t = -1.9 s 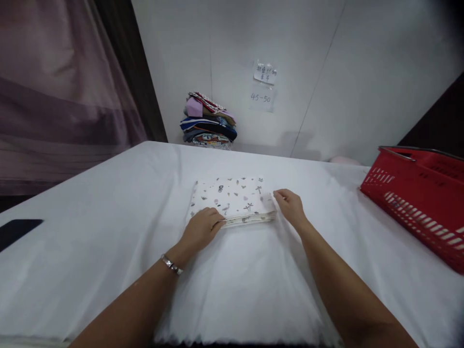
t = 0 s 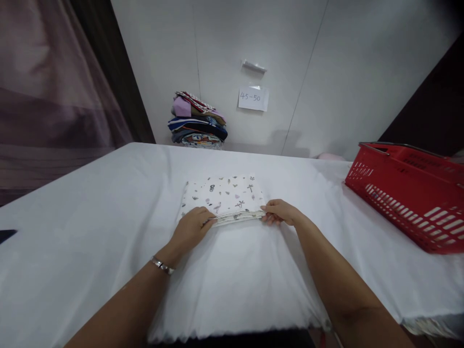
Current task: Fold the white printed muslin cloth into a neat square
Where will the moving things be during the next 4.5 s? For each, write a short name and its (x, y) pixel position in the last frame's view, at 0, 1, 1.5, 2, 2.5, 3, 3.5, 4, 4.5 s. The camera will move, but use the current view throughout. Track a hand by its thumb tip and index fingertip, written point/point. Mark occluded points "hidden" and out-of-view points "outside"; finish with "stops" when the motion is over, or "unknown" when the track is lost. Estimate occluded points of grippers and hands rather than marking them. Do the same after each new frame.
left hand: (215, 219)/(216, 221) (215, 219)/(216, 222) (214, 220)/(216, 222) (214, 220)/(216, 221) (214, 219)/(216, 222) (214, 219)/(217, 222) (214, 220)/(216, 223) (214, 221)/(217, 224) (214, 218)/(208, 228)
right hand: (260, 207)/(266, 211) (259, 202)/(265, 205) (261, 207)/(263, 214) (262, 200)/(257, 211) (261, 203)/(256, 215) (259, 201)/(263, 207) (259, 206)/(265, 212) (258, 207)/(264, 214) (255, 196)/(256, 191)

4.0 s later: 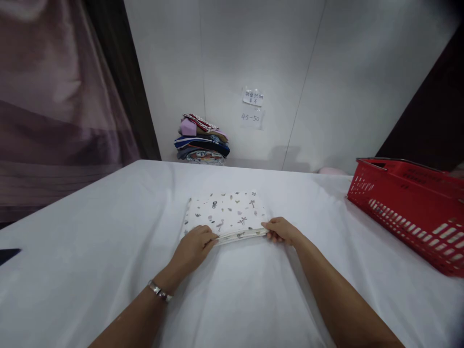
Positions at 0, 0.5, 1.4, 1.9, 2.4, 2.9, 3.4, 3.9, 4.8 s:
left hand: (217, 239)/(219, 243) (217, 236)/(210, 246) (214, 210)/(211, 207) (209, 211)/(200, 203) (214, 206)/(203, 199) (214, 206)/(204, 199) (214, 205)/(206, 199) (187, 239)/(189, 235) (180, 253)/(184, 249)
right hand: (261, 223)/(267, 231) (257, 213)/(258, 207) (237, 211)/(244, 199) (238, 204)/(245, 195) (238, 205)/(244, 195) unknown

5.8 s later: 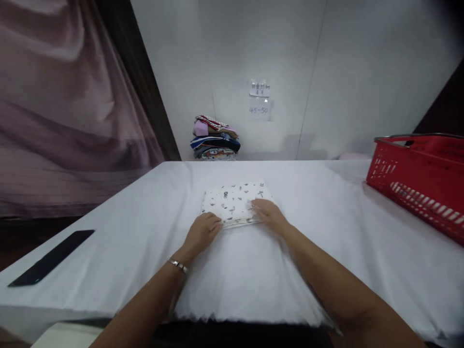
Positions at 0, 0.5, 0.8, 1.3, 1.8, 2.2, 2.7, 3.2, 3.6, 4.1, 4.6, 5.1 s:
left hand: (221, 223)/(223, 222) (258, 218)/(260, 215) (260, 219)/(261, 214) (271, 206)/(268, 210) (269, 207)/(271, 204) (267, 210)/(273, 203) (265, 207)/(268, 202) stops
right hand: (258, 208)/(253, 205) (276, 205)/(282, 213) (272, 206)/(279, 214) (275, 206)/(280, 214) (272, 213)/(278, 219) (274, 208)/(278, 212) (277, 210)/(280, 214) (273, 215)/(277, 219) (272, 212)/(275, 217) (270, 217)/(275, 222) (274, 215)/(276, 217) (272, 213)/(274, 217)

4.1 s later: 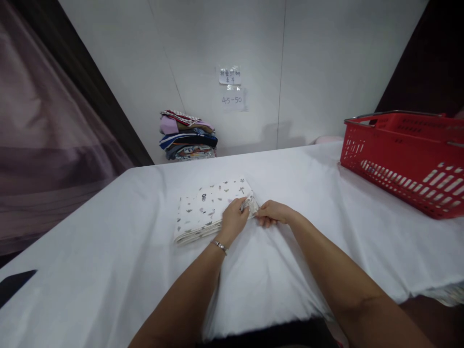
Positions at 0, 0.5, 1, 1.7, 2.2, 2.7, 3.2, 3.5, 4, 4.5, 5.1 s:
right hand: (253, 216)/(259, 221) (257, 213)/(260, 215) (255, 212)/(257, 215) (254, 209)/(253, 212) (256, 211)/(255, 212) (258, 208)/(259, 210) (260, 203)/(261, 205) (259, 209)/(263, 212) (256, 209)/(261, 211) (258, 211)/(262, 214) (256, 213)/(259, 215)

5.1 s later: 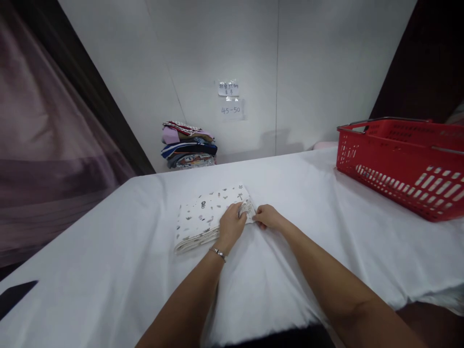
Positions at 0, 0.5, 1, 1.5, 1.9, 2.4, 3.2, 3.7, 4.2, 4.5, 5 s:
left hand: (243, 213)/(244, 205) (244, 213)/(244, 206) (246, 213)/(247, 209) (247, 209)/(246, 208) (245, 209)/(245, 211) (249, 215)/(250, 215) (219, 231)/(221, 225) (197, 237)/(207, 231) (177, 248)/(184, 241) stops
right hand: (254, 220)/(257, 221) (251, 205)/(252, 214) (249, 207)/(247, 215) (250, 212)/(250, 216) (254, 211)/(253, 215) (251, 206)/(253, 215) (253, 211)/(251, 216) (253, 212)/(255, 218) (253, 212)/(255, 218) (253, 211)/(257, 218) (251, 208)/(255, 214)

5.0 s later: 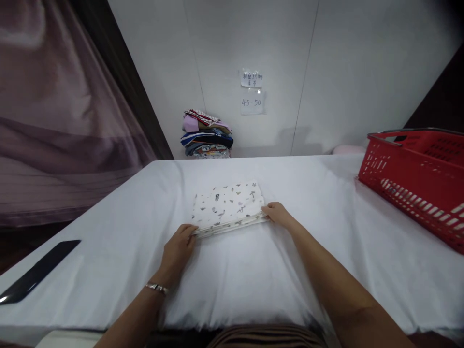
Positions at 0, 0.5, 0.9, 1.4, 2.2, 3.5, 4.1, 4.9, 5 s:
left hand: (192, 236)/(198, 229) (192, 237)/(198, 230) (234, 226)/(235, 215) (252, 233)/(253, 216) (252, 232)/(252, 216) (215, 217)/(208, 207) (213, 228)/(214, 217) (194, 234)/(211, 221) (193, 235)/(210, 220)
right hand: (263, 208)/(266, 215) (264, 214)/(267, 218) (262, 214)/(266, 218) (246, 213)/(247, 200) (242, 195)/(248, 186) (232, 199)/(234, 190) (265, 227)/(254, 215) (261, 217)/(251, 212) (262, 219)/(250, 214)

